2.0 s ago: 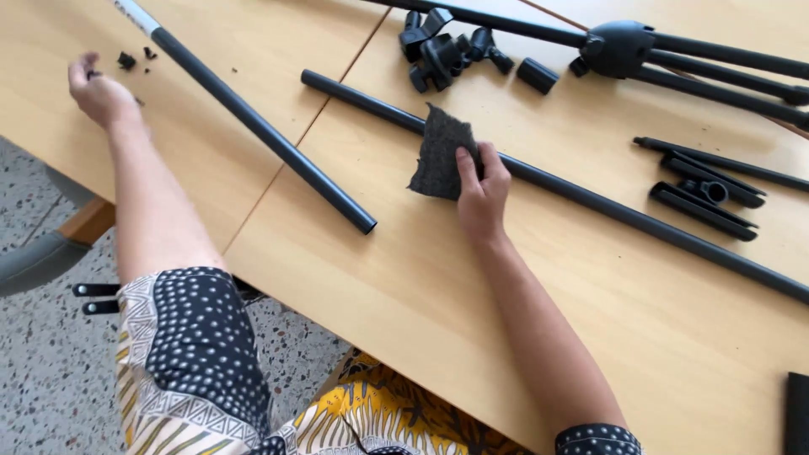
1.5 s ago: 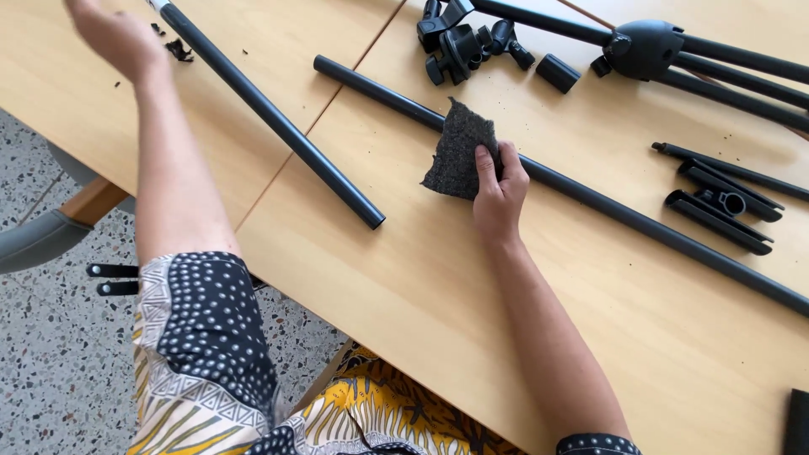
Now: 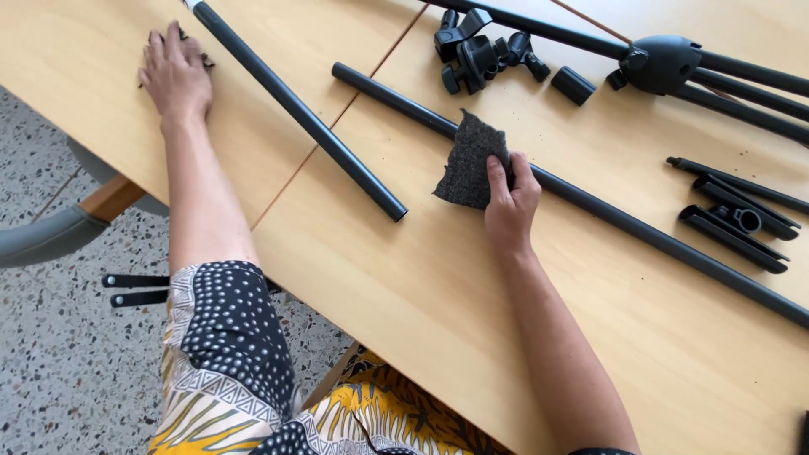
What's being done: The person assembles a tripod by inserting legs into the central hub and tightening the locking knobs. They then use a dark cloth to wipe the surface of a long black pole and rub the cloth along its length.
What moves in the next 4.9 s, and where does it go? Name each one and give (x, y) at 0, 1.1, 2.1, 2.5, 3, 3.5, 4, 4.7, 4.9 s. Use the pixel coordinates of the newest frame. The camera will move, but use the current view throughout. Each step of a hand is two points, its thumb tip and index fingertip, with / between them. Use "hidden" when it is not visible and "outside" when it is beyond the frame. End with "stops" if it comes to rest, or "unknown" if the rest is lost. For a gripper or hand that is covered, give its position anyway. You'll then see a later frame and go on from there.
dark grey cloth: (473, 162) (564, 157) (584, 212) (587, 220) (655, 234) (658, 264) (561, 214) (544, 205) (569, 199)
long black pole: (576, 196) (576, 196) (692, 278) (721, 301) (739, 317) (689, 299) (697, 287) (693, 276) (685, 267)
small black scraps: (192, 56) (145, 41) stops
left hand: (189, 40)/(174, 23) (372, 85)/(389, 58) (445, 151)/(443, 130) (497, 200)/(492, 178) (503, 215)/(506, 194) (459, 192)/(460, 173) (479, 187)/(482, 168) (480, 179)/(484, 162) (475, 145)/(461, 161)
right hand: (494, 157)/(491, 170) (591, 163)/(588, 173) (605, 211)/(619, 214) (589, 205)/(618, 221) (690, 231)/(685, 238) (699, 249)/(703, 247) (594, 201)/(617, 237) (527, 241)/(554, 194) (571, 216)/(580, 200)

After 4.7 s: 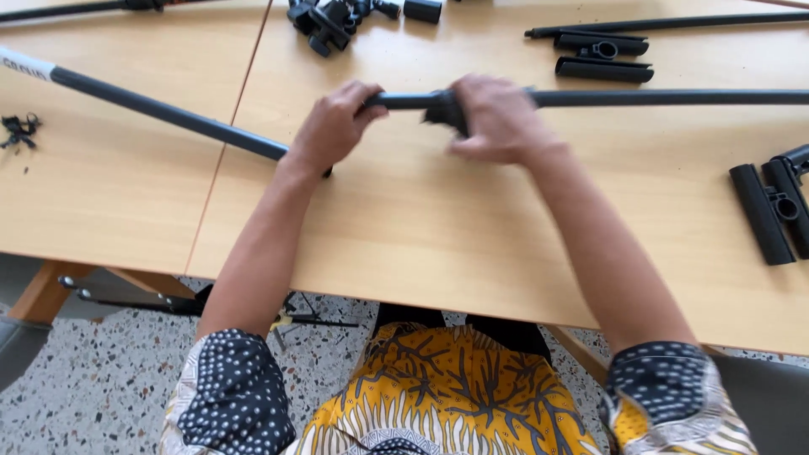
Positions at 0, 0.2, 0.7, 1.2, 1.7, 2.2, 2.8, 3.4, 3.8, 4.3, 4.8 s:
dark grey cloth: (450, 110) (468, 97) (442, 97) (411, 98) (471, 97) (445, 104) (477, 94) (445, 116) (508, 89) (511, 79) (507, 85)
long black pole: (584, 97) (576, 94) (562, 98) (549, 94) (566, 95) (569, 93) (561, 91) (597, 106) (568, 85) (546, 74) (542, 84)
left hand: (386, 111)/(382, 96) (365, 80)/(363, 105) (348, 77)/(342, 95) (325, 70)/(325, 118) (341, 74)/(328, 111) (338, 74)/(336, 117) (296, 73)/(293, 104) (400, 108)/(388, 115) (297, 69)/(289, 111) (342, 103)/(315, 95) (342, 94)/(322, 90)
right hand: (452, 147)/(453, 98) (477, 110)/(477, 93) (411, 91)/(424, 93) (369, 96)/(377, 101) (429, 113)/(441, 94) (429, 117)/(443, 91) (455, 98)/(470, 86) (423, 111)/(423, 113) (501, 87)/(493, 78) (508, 85)/(491, 79) (497, 90)/(486, 79)

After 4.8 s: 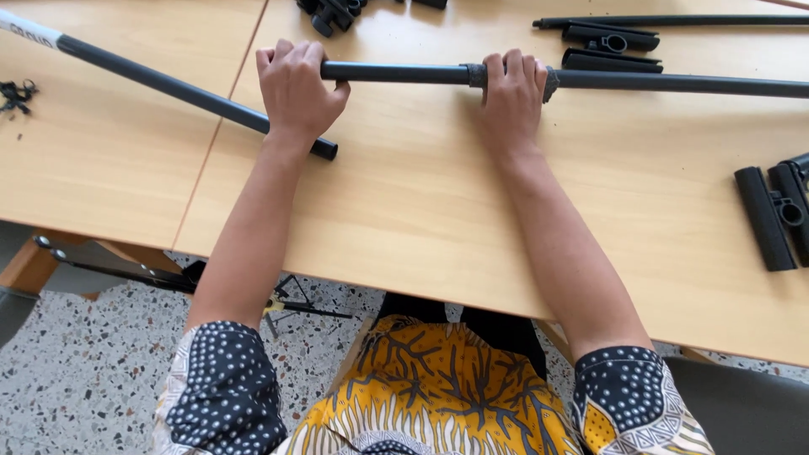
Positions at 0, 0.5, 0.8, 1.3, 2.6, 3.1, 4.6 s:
dark grey cloth: (511, 78) (484, 81) (472, 85) (473, 78) (468, 87) (448, 103) (408, 111)
long black pole: (546, 78) (558, 84) (562, 84) (563, 76) (567, 93) (574, 106) (558, 116)
left hand: (343, 79)/(322, 74) (371, 88)/(334, 75) (394, 87)/(348, 82) (400, 84)/(354, 78) (367, 89)/(366, 76) (392, 101)/(386, 93) (364, 99)/(356, 102)
right hand: (500, 83)/(489, 71) (455, 86)/(459, 66) (445, 85)/(450, 69) (446, 82)/(456, 64) (445, 105)/(450, 72) (438, 108)/(441, 98) (406, 109)/(411, 95)

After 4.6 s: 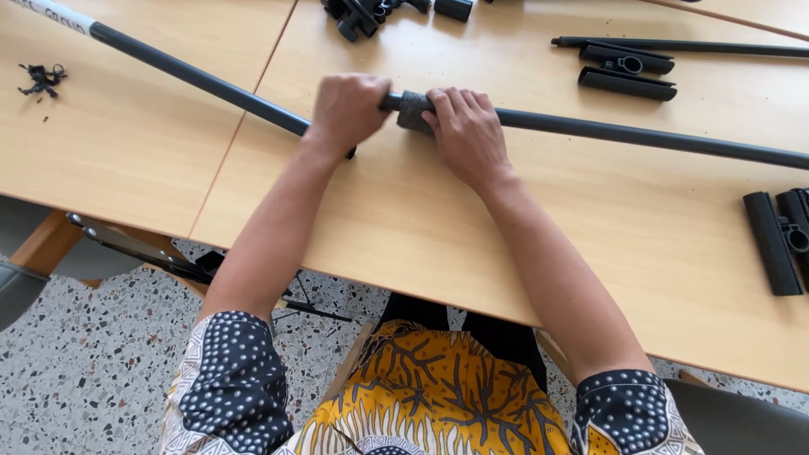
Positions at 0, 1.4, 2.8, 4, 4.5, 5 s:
dark grey cloth: (427, 114) (483, 110) (467, 106) (459, 110) (466, 113) (455, 108)
long black pole: (574, 128) (575, 120) (585, 119) (581, 123) (584, 125) (595, 125)
left hand: (383, 100)/(375, 103) (386, 102)/(379, 95) (391, 109)/(385, 100) (390, 109)/(385, 101) (393, 109)/(387, 105) (405, 121)/(404, 97)
right hand: (426, 112)/(431, 98) (465, 116)/(465, 96) (447, 116)/(469, 102) (452, 122)/(460, 106) (444, 122)/(457, 107) (436, 128)/(445, 96)

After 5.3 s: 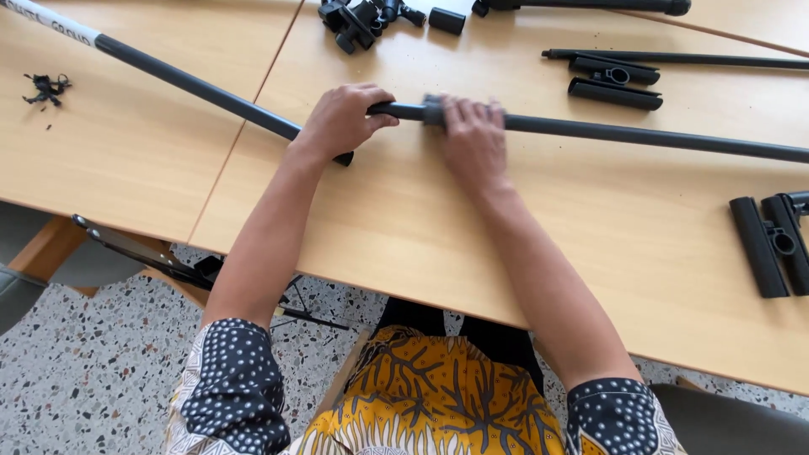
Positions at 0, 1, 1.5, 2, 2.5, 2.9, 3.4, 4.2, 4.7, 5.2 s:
dark grey cloth: (455, 114) (448, 115) (467, 114) (444, 125) (492, 125) (434, 134) (493, 122) (448, 126) (455, 128) (458, 134)
long black pole: (579, 130) (575, 128) (571, 127) (579, 144) (555, 132) (580, 151) (551, 122) (559, 138) (566, 136) (563, 146)
left hand: (397, 123)/(392, 106) (402, 117)/(400, 105) (381, 120)/(370, 102) (401, 132)/(395, 120) (353, 113)/(342, 115) (382, 132)/(378, 129) (343, 106)/(334, 105) (366, 122)/(360, 116) (370, 127)/(366, 123) (366, 128)/(364, 122)
right hand: (448, 126)/(445, 97) (444, 121)/(445, 107) (460, 121)/(459, 100) (441, 131)/(432, 115) (471, 130)/(480, 114) (411, 139)/(419, 116) (477, 122)/(467, 105) (429, 139)/(445, 118) (430, 143)/(455, 122) (435, 122)/(472, 129)

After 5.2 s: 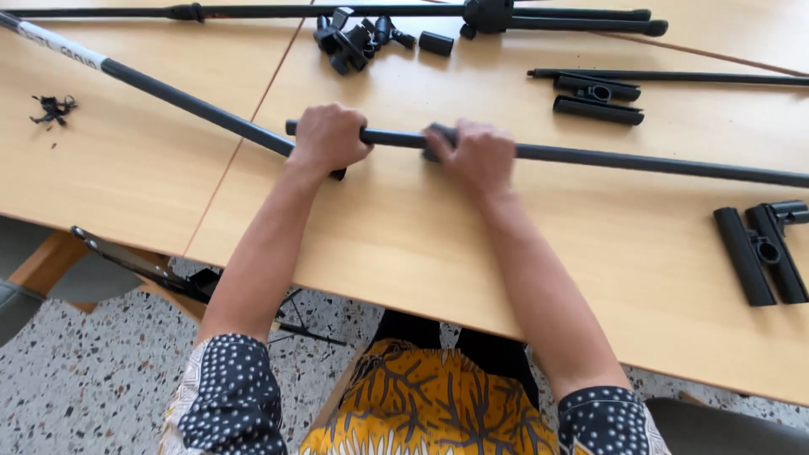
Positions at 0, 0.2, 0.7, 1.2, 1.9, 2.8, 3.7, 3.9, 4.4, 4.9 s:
dark grey cloth: (447, 143) (466, 133) (448, 130) (428, 128) (449, 122) (462, 131) (444, 138) (451, 137) (442, 142) (442, 141)
long black pole: (549, 153) (539, 143) (542, 141) (538, 138) (535, 133) (533, 137) (546, 145) (529, 145) (534, 150) (535, 149)
left hand: (358, 138)/(356, 133) (342, 133)/(343, 127) (344, 125)/(343, 118) (364, 123)/(357, 123) (354, 118)/(350, 115) (352, 125)/(344, 126) (386, 145)/(379, 134) (375, 141)/(373, 133) (390, 151)/(384, 142) (391, 149)/(382, 145)
right hand: (424, 131)/(461, 138) (454, 113)/(485, 132) (435, 142)/(445, 123) (426, 138)/(427, 109) (453, 135)/(455, 120) (453, 129)/(462, 125) (428, 152)/(440, 133) (436, 150)/(448, 130) (426, 152)/(439, 134) (424, 152)/(439, 139)

